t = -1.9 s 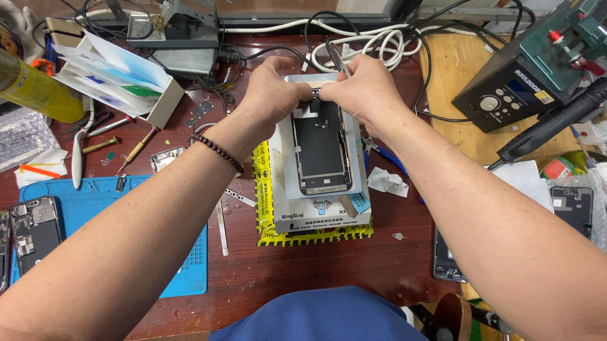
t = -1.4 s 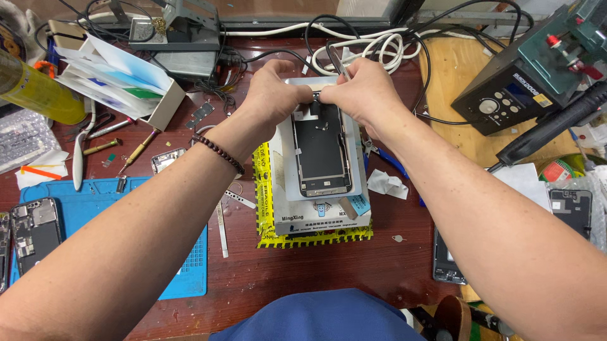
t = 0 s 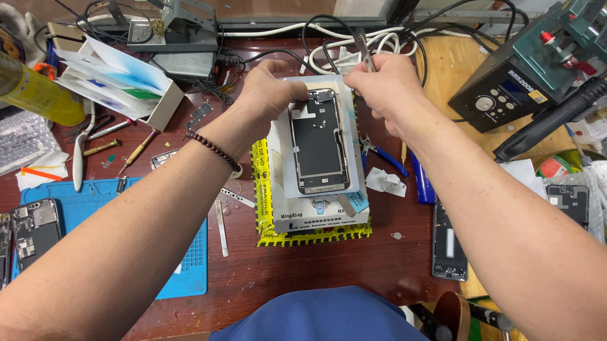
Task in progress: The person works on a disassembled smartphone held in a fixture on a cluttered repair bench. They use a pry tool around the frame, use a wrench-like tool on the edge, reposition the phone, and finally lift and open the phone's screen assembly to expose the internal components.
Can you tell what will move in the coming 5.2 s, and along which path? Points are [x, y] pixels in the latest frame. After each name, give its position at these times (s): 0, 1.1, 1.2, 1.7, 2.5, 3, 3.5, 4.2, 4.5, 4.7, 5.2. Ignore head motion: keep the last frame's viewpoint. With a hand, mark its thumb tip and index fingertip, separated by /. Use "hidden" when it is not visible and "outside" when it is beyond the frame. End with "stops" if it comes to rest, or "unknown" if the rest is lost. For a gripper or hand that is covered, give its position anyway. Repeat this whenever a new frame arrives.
flat metal tweezers: [365, 52] [377, 67] [379, 66] [349, 58] [335, 62] [334, 68] [334, 67] [333, 66] [332, 66] [359, 50] [356, 63]
left hand: [306, 95]/[285, 67] [312, 122]/[314, 121] [312, 123]/[311, 122] [301, 116]/[302, 112] [292, 107]/[290, 105] [298, 116]/[296, 114] [304, 127]/[304, 123] [304, 129]/[306, 124] [304, 129]/[306, 123] [307, 120]/[305, 117] [302, 103]/[298, 100]
right hand: [347, 79]/[355, 82] [356, 89]/[356, 91] [357, 89]/[357, 90] [330, 85]/[344, 81] [329, 98]/[347, 76] [324, 96]/[340, 81] [323, 95]/[341, 81] [322, 97]/[338, 78] [321, 96]/[337, 76] [342, 74]/[351, 77] [341, 90]/[347, 94]

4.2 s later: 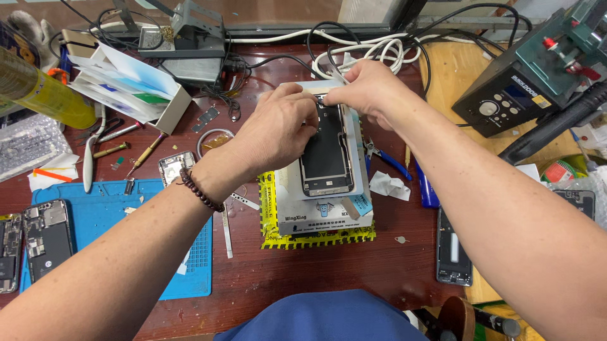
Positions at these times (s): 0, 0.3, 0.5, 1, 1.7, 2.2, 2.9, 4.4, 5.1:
flat metal tweezers: [338, 71] [337, 71] [363, 56] [361, 69] [350, 74] [332, 59] [341, 65] [352, 44] [349, 50]
tiny metal phone bracket: hidden hidden hidden hidden hidden [316, 84] [317, 93] [322, 73] [322, 74]
left hand: [309, 133]/[311, 127] [310, 132]/[311, 127] [313, 124]/[310, 120] [307, 107]/[304, 104] [305, 110]/[302, 108] [311, 86]/[310, 92] [308, 88]/[307, 86] [313, 71]/[308, 38] [312, 70]/[308, 38]
right hand: [327, 101]/[343, 83] [326, 100]/[341, 81] [347, 79]/[356, 82] [346, 95]/[352, 98] [341, 98]/[344, 103] [324, 84]/[322, 75] [333, 86]/[335, 82] [323, 76]/[322, 60] [330, 79]/[324, 72]

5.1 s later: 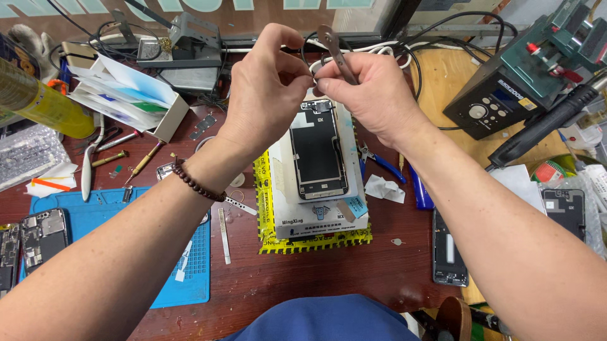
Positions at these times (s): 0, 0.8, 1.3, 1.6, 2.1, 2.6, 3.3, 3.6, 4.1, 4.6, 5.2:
flat metal tweezers: [339, 57] [349, 66] [331, 73] [329, 74] [331, 74] [331, 74] [328, 74] [328, 75] [331, 72] [328, 69] [409, 163]
tiny metal phone bracket: [314, 81] [313, 106] [315, 102] [315, 102] [315, 103] [313, 103] hidden hidden hidden hidden hidden
left hand: [305, 76]/[299, 47] [303, 104]/[306, 102] [302, 104]/[303, 102] [301, 105]/[304, 104] [303, 103]/[305, 102] [301, 104]/[305, 101] [296, 98]/[289, 82] [307, 106]/[284, 81] [306, 108]/[284, 80] [305, 109]/[283, 81] [310, 108]/[289, 83]
right hand: [321, 85]/[316, 78] [336, 92]/[338, 92] [324, 104]/[328, 101] [324, 106]/[327, 101] [323, 107]/[326, 102] [320, 108]/[327, 101] [316, 108]/[327, 104] [316, 107]/[327, 104] [321, 101]/[330, 100] [322, 90]/[330, 95] [400, 159]/[402, 157]

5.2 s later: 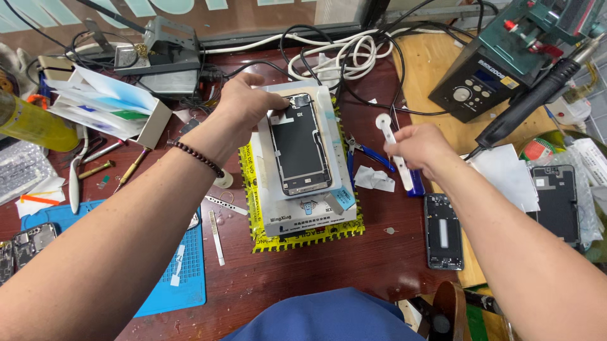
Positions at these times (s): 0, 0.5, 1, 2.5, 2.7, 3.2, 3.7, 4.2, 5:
flat metal tweezers: [395, 152] [387, 196] stops
gold precision screwdriver: [388, 142] [396, 138] [389, 118] [347, 69] [355, 69] [365, 44] [342, 26] [308, 35] [301, 32]
left hand: [286, 103]/[265, 79] [287, 105]/[263, 82] [288, 103]/[265, 80] [287, 102]/[281, 82] [290, 101]/[291, 92] [287, 102]/[288, 87] [275, 91]/[270, 75] [282, 86]/[274, 79] [283, 87]/[273, 85]
right hand: [384, 148]/[386, 145] [382, 166]/[391, 161] [382, 130]/[391, 118] [334, 79]/[357, 49] [343, 75]/[368, 50] [353, 52]/[380, 25] [333, 31]/[368, 4] [302, 36]/[344, 4] [300, 35]/outside

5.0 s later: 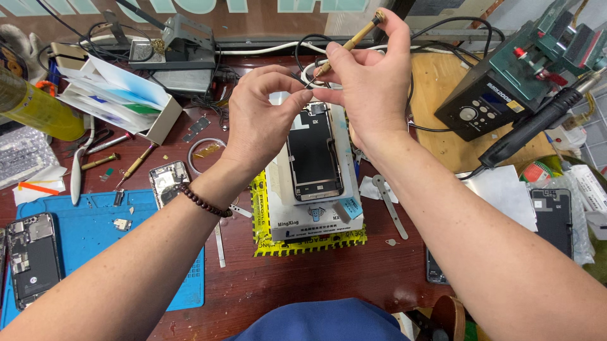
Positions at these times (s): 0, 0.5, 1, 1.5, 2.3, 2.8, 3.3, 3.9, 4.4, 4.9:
gold precision screwdriver: [347, 45] [349, 43] [350, 43] [355, 43] [343, 73] [340, 76] [335, 76] [327, 79] [318, 82] [316, 90]
left hand: [309, 95]/[300, 93] [309, 93]/[300, 87] [310, 90]/[302, 87] [315, 91]/[304, 85] [306, 104]/[280, 86] [307, 106]/[285, 81] stops
right hand: [334, 47]/[375, 13] [337, 48]/outside [338, 48]/outside [342, 48]/outside [335, 86]/[365, 33] [330, 89]/[360, 40] [326, 90]/[352, 40] [315, 93]/[334, 42] [316, 90]/[317, 51] [318, 85]/[316, 50]

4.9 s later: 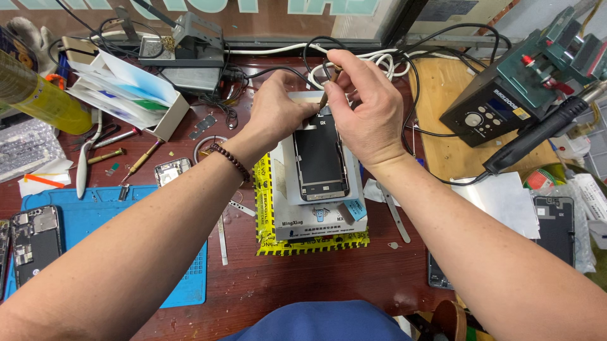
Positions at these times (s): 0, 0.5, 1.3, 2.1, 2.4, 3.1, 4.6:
gold precision screwdriver: [327, 91] [327, 90] [350, 96] [344, 103] [352, 82] [359, 81] [357, 72]
left hand: [316, 109]/[296, 84] [316, 107]/[297, 81] [298, 101]/[279, 81] [284, 137]/[284, 123] [319, 121]/[311, 114] [325, 113]/[318, 113] [323, 114]/[316, 116]
right hand: [329, 87]/[330, 51] [328, 83]/[327, 50] [352, 87]/[368, 54] [348, 94]/[363, 62] [372, 65]/[388, 48] [374, 68]/[392, 44] [367, 60]/[387, 21]

